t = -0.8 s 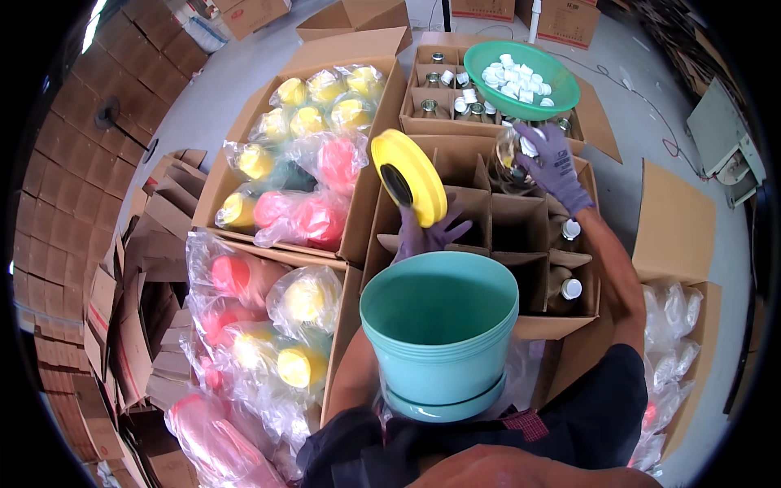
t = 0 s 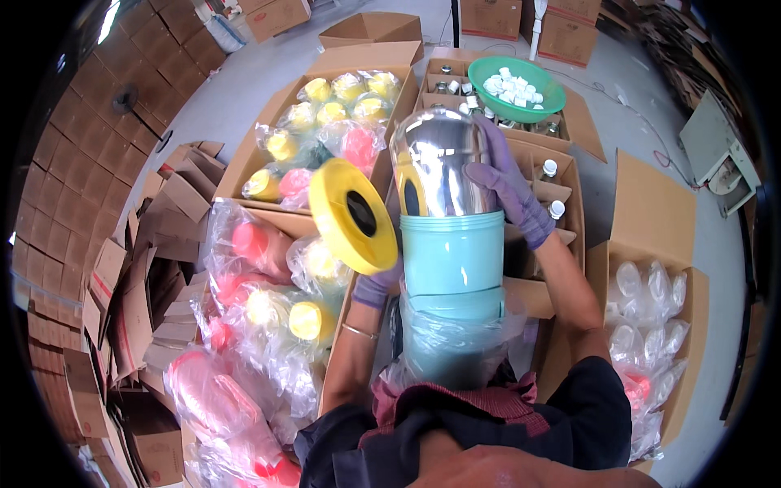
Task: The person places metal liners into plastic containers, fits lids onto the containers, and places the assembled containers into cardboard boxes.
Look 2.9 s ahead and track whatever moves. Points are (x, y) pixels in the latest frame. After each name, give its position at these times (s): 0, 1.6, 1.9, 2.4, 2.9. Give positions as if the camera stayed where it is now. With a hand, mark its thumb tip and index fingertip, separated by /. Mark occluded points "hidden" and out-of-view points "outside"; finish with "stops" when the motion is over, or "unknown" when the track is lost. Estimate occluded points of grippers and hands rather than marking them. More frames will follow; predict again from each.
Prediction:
teal plastic container: (453, 287) (448, 308) (450, 303) (452, 308) (448, 331)
yellow lid with black center: (354, 215) (440, 232) (447, 231) (441, 237) (434, 262)
left hand: (413, 233)/(403, 201) (426, 261)/(421, 217) (438, 257)/(433, 222) (402, 201)/(434, 216) (414, 253)/(433, 245)
right hand: (470, 164)/(477, 118) (473, 232)/(469, 228) (487, 206)/(470, 223) (457, 222)/(447, 222) (458, 288)/(453, 250)

